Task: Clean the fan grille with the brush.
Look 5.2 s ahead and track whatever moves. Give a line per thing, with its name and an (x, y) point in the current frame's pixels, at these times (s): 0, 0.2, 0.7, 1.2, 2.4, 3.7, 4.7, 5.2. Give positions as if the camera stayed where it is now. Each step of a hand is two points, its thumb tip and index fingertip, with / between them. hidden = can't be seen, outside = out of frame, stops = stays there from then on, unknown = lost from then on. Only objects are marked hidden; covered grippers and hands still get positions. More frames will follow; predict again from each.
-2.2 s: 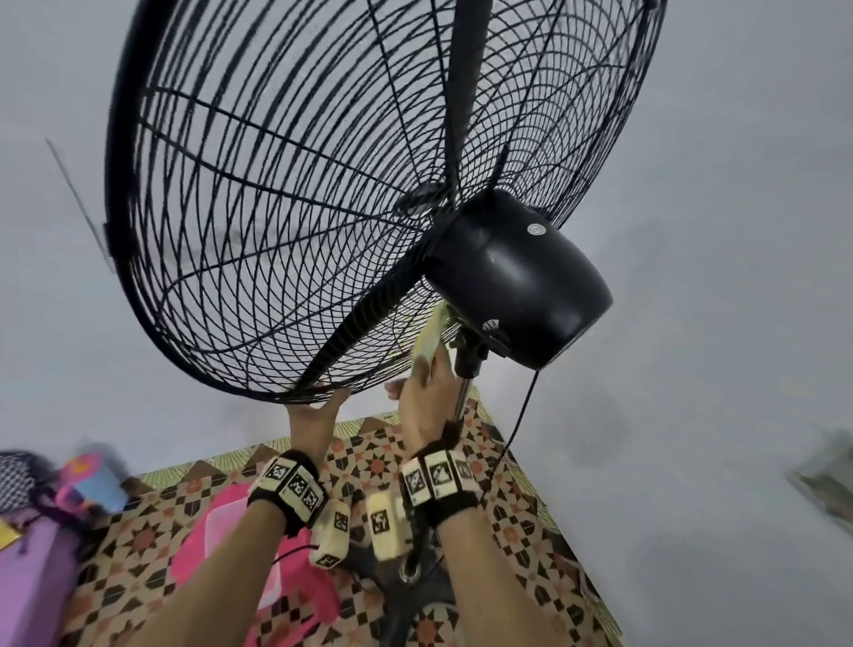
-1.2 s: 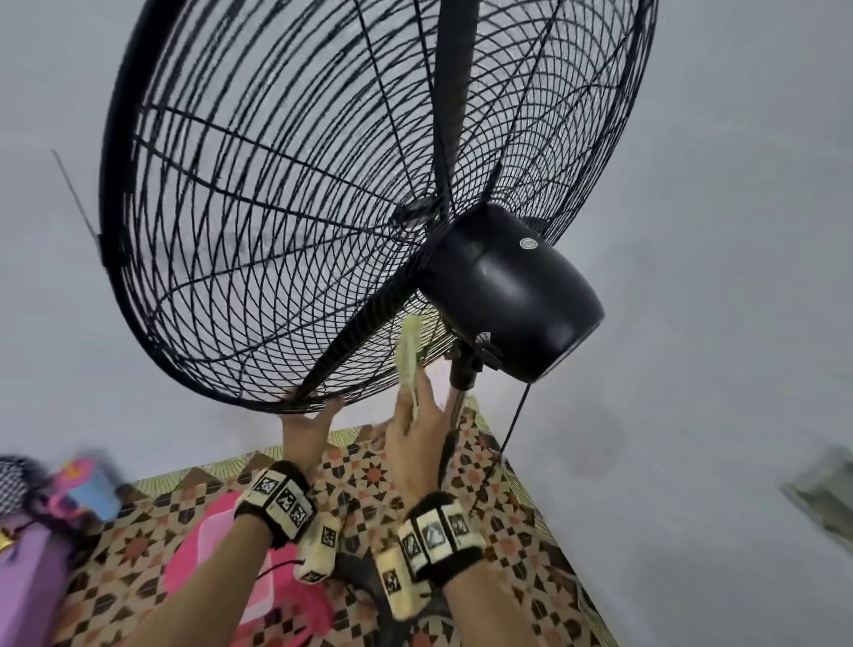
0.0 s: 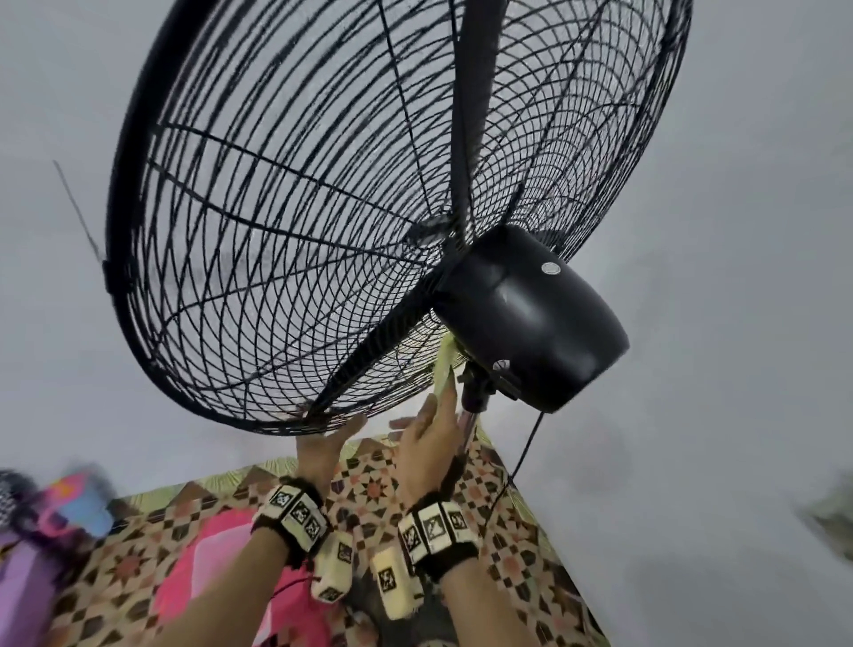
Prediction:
pale green brush with yellow bristles: (444, 362) (443, 365) (444, 363) (426, 399) (418, 412) (425, 417) (425, 421) (391, 393)
left hand: (369, 417)/(331, 407) (376, 411)/(358, 419) (376, 410)/(366, 426) (373, 420)/(358, 421) (370, 419)/(362, 432) (368, 422)/(345, 407) (370, 400)/(347, 393) (396, 401)/(400, 413)
right hand: (427, 402)/(442, 368) (431, 392)/(448, 374) (423, 419)/(444, 382) (413, 439)/(433, 402) (410, 435)/(438, 418) (408, 432)/(408, 433) (420, 440)/(429, 440) (408, 456)/(411, 429)

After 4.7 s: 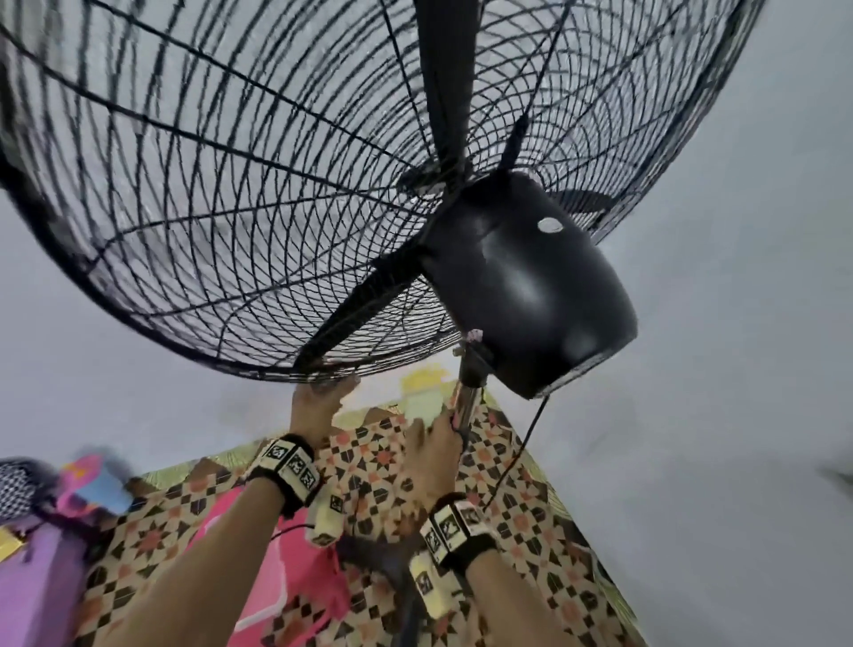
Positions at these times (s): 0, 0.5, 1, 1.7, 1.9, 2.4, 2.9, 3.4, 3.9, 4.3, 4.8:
pale green brush with yellow bristles: (424, 398) (383, 372) (516, 443) (644, 375) (633, 375) (577, 381) (516, 404) (487, 411) (500, 388) (501, 389) (519, 391)
black pedestal fan: (446, 220) (457, 208) (457, 208) (445, 194) (479, 195) (613, 213) (637, 236) (586, 216) (547, 211) (558, 213) (565, 217)
left hand: (362, 379)/(339, 372) (389, 381)/(395, 392) (519, 456)/(512, 451) (638, 392)/(645, 377) (637, 395)/(626, 372) (584, 399)/(559, 389) (520, 422)/(499, 413) (493, 430)/(481, 423) (515, 406)/(500, 405) (509, 409)/(497, 405) (527, 414)/(524, 411)
right hand: (419, 418)/(430, 416) (404, 438)/(407, 409) (598, 379)/(592, 381) (701, 136)/(694, 138) (740, 157)/(730, 164) (835, 257)/outside (824, 335)/outside (721, 361)/(809, 365) (659, 380)/(700, 383) (667, 383)/(711, 375) (669, 389)/(718, 372)

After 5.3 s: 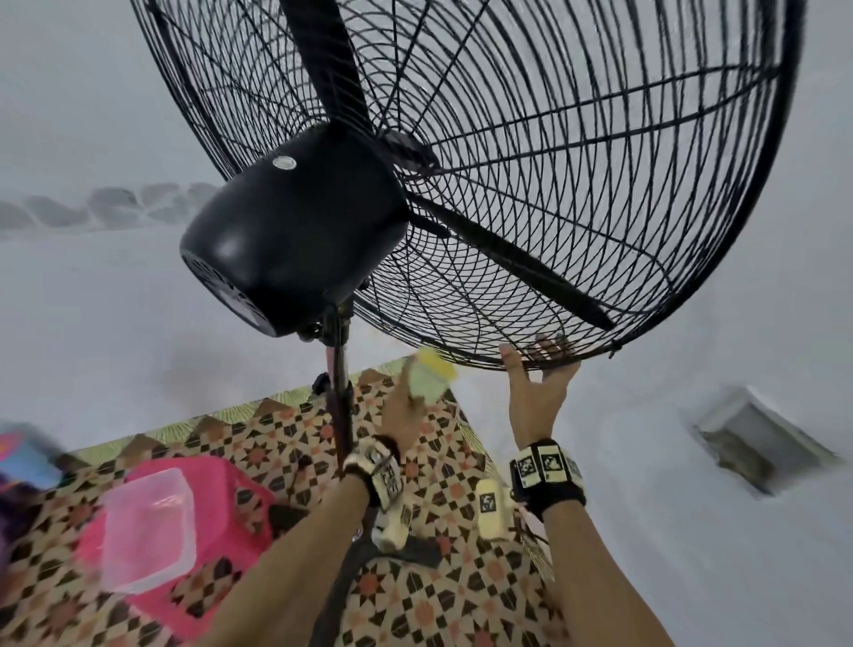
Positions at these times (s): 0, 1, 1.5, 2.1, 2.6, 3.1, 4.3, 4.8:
pale green brush with yellow bristles: (429, 376) (375, 355) (376, 346) (416, 353) (403, 342) (372, 321) (381, 312) (396, 312)
left hand: (418, 395)/(422, 379) (375, 370)/(395, 361) (376, 368)/(367, 356) (404, 380)/(406, 360) (393, 374)/(390, 354) (374, 354)/(367, 332) (381, 342)/(368, 312) (386, 341)/(376, 309)
right hand: (505, 346)/(562, 334) (507, 350)/(572, 352) (503, 349)/(563, 346) (506, 348)/(568, 343) (502, 348)/(566, 345) (502, 345)/(571, 350) stops

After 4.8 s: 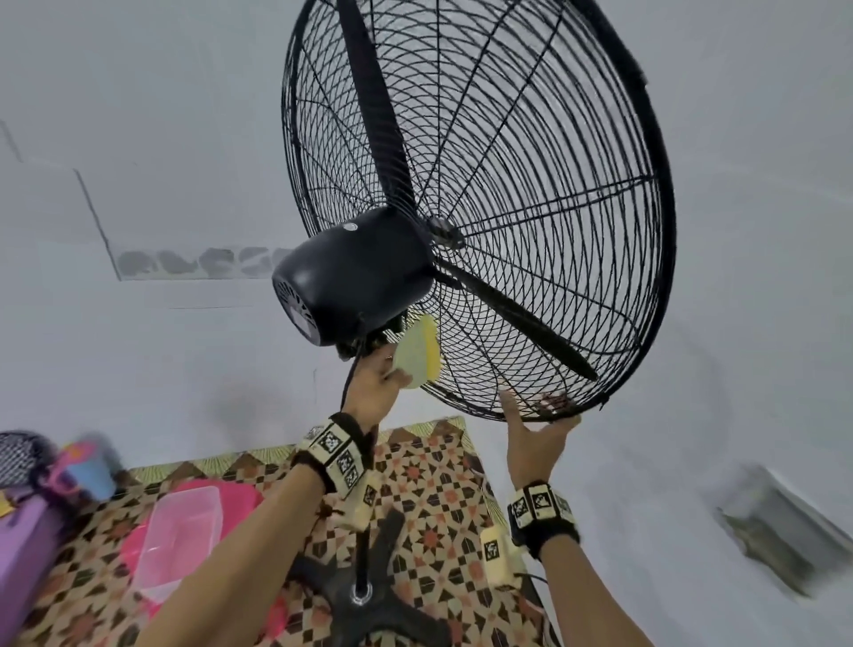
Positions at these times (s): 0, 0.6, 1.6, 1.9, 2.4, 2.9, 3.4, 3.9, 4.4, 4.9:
pale green brush with yellow bristles: (417, 352) (401, 341) (423, 343) (419, 347) (423, 347) (427, 353) (449, 406) (442, 402) (434, 406) (452, 419)
left hand: (406, 374)/(402, 348) (393, 363)/(390, 332) (406, 365)/(401, 315) (403, 368)/(392, 318) (409, 371)/(401, 316) (411, 371)/(402, 323) (435, 414)/(431, 368) (428, 410)/(419, 370) (419, 422)/(408, 382) (435, 435)/(424, 396)

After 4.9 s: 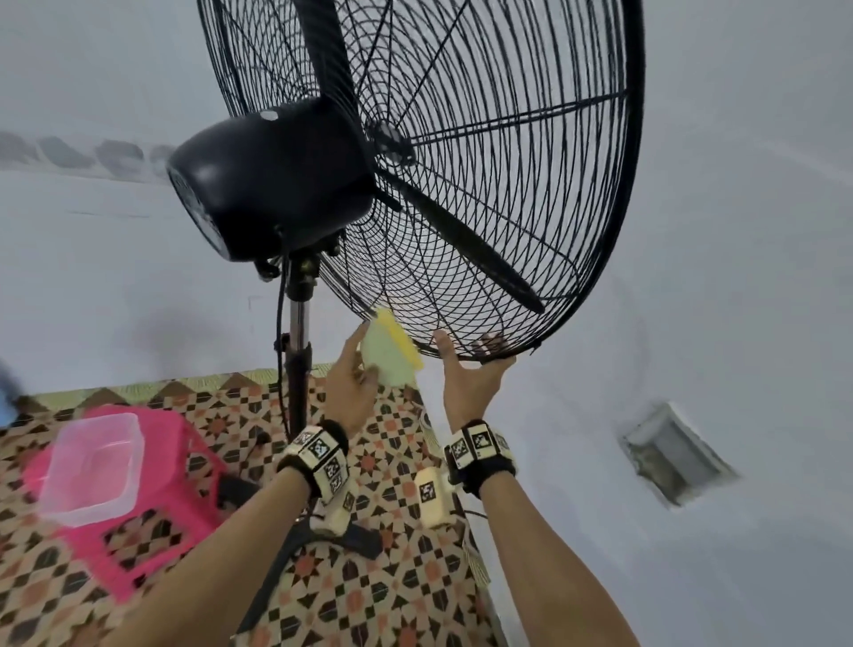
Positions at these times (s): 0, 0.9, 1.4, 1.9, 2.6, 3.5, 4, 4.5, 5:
pale green brush with yellow bristles: (389, 350) (414, 376) (422, 372) (400, 387) (394, 372) (363, 282) (358, 269) (377, 265) (366, 271)
left hand: (370, 366)/(361, 326) (403, 397)/(391, 383) (419, 373)/(423, 373) (403, 387)/(408, 395) (394, 375)/(394, 382) (347, 304)/(342, 283) (347, 281)/(340, 263) (355, 280)/(355, 262) (341, 282)/(342, 266)
right hand: (440, 331)/(506, 331) (440, 339)/(510, 343) (441, 339)/(504, 335) (439, 339)/(498, 339) (442, 339)/(496, 328) (445, 344)/(497, 330) (502, 311)/(551, 292) (506, 304)/(551, 286) (501, 309)/(550, 290)

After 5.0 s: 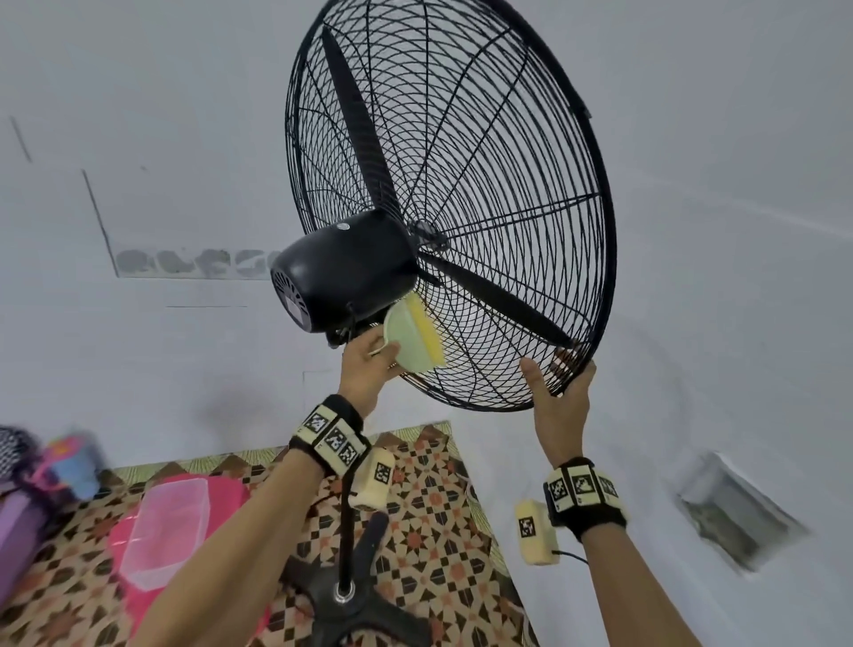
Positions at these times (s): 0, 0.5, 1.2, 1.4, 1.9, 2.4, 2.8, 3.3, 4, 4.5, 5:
pale green brush with yellow bristles: (412, 335) (401, 350) (426, 346) (413, 339) (434, 349) (432, 359) (433, 360) (430, 369) (448, 375) (460, 390) (449, 395)
left hand: (392, 345)/(392, 333) (390, 361)/(383, 345) (404, 360)/(403, 343) (399, 351)/(395, 335) (414, 363)/(414, 344) (410, 375)/(409, 356) (410, 376)/(410, 358) (410, 384)/(407, 366) (428, 393)/(427, 375) (441, 411)/(439, 391) (434, 416)/(429, 398)

